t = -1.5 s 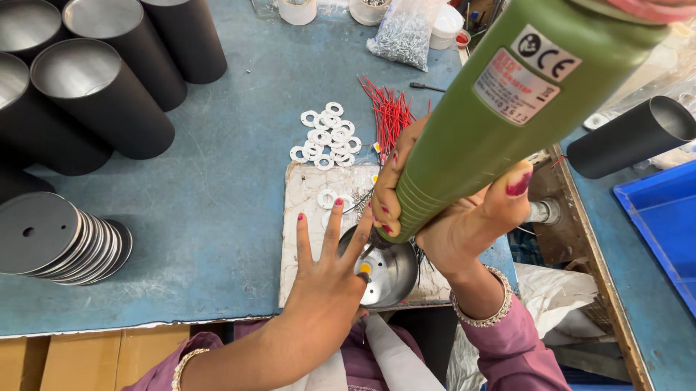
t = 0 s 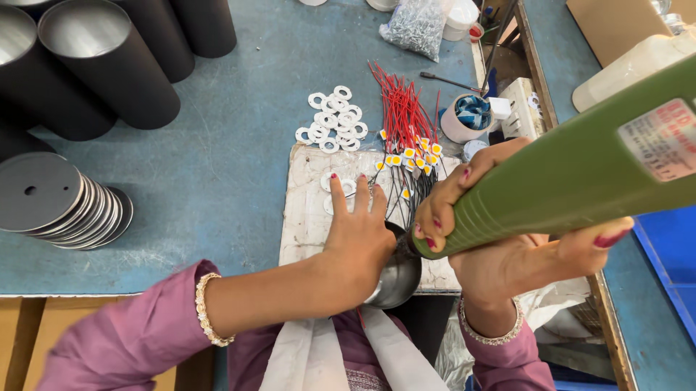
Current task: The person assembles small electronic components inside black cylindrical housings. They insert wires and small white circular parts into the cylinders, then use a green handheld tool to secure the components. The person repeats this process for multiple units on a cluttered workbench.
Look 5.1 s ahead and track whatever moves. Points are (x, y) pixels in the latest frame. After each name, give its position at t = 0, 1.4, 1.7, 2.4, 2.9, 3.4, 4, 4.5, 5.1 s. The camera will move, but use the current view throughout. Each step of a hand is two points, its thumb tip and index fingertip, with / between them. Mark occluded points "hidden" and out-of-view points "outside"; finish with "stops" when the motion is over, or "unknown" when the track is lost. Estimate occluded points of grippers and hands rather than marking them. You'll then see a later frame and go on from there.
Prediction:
green electric screwdriver: (565, 174) (561, 184) (558, 183) (562, 187) (563, 187) (589, 202) (584, 212) (604, 255) (592, 130)
left hand: (361, 270)/(363, 252) (362, 273)/(366, 263) (362, 273)/(367, 259) (361, 270)/(365, 259) (369, 268)/(371, 258) (370, 291)/(354, 268) (353, 271)/(370, 269) (355, 255)/(396, 230) (366, 254)/(390, 221)
right hand: (670, 228)/(479, 194) (660, 232)/(470, 202) (619, 263)/(452, 196) (627, 261)/(461, 200) (629, 255)/(462, 209) outside/(531, 201) (647, 223)/(549, 229) (660, 330)/(635, 305) (405, 324)/(376, 277)

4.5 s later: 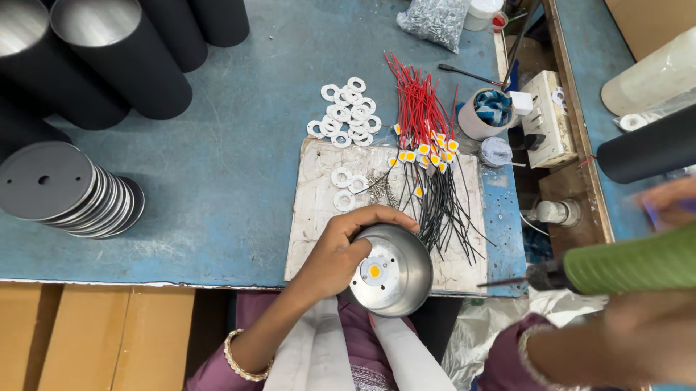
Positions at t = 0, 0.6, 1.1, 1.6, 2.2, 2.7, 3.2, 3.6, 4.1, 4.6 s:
green electric screwdriver: (631, 266) (626, 130) (626, 130) (626, 130) (657, 159) (653, 348) (576, 300) (570, 285) (559, 285) (571, 283)
left hand: (364, 253)/(408, 229) (375, 252)/(402, 220) (376, 256)/(405, 219) (380, 249)/(404, 215) (378, 243)/(402, 216) (377, 246)/(400, 218) (379, 250)/(399, 222) (380, 252)/(398, 225) (381, 250)/(395, 227) (382, 246)/(395, 225)
right hand: (689, 349)/(662, 321) (413, 324)/(385, 275) (427, 306)/(388, 279) (418, 318)/(385, 266) outside outside (688, 366)/(590, 273) (683, 325)/(568, 253) (646, 327)/(533, 245) outside/(505, 229)

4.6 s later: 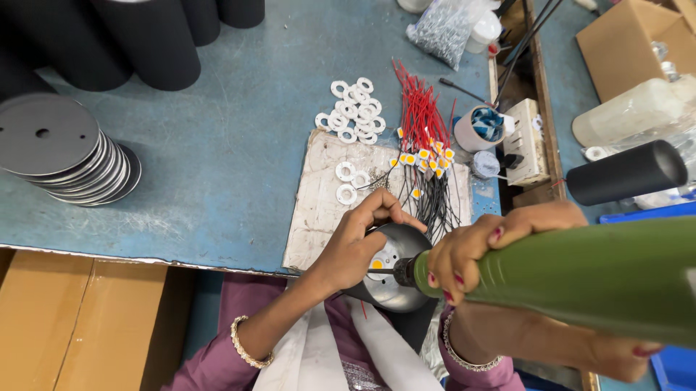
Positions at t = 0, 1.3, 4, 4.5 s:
green electric screwdriver: (565, 277) (564, 259) hidden (625, 154)
black cylindrical housing: (394, 268) (396, 269) hidden outside
right hand: (687, 355)/(506, 229) (669, 352)/(529, 235) (444, 387)/outside outside

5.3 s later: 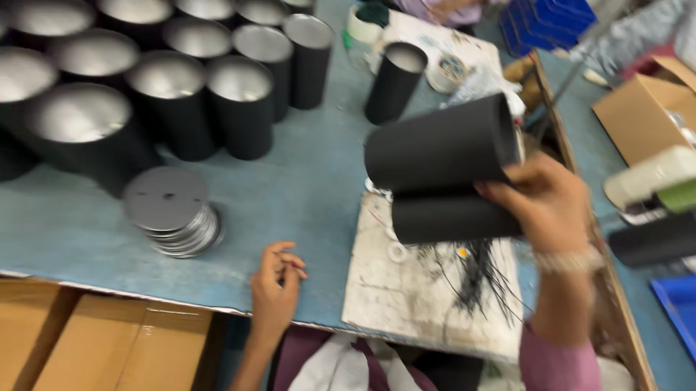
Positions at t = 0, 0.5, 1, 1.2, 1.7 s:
pair of black cylindrical housings: (446, 172) (357, 89) stops
stack of dark metal discs: (174, 212) (174, 212) (174, 212) (174, 212) (192, 213)
left hand: (290, 263)/(292, 246) (300, 260)/(303, 251) (214, 260)/(185, 256) (97, 212)/(100, 195) (159, 181)/(170, 177)
right hand: (497, 196)/(506, 186) (367, 63)/(374, 61) (311, 113)/(319, 110) (247, 181)/(249, 190) (197, 182)/(195, 198)

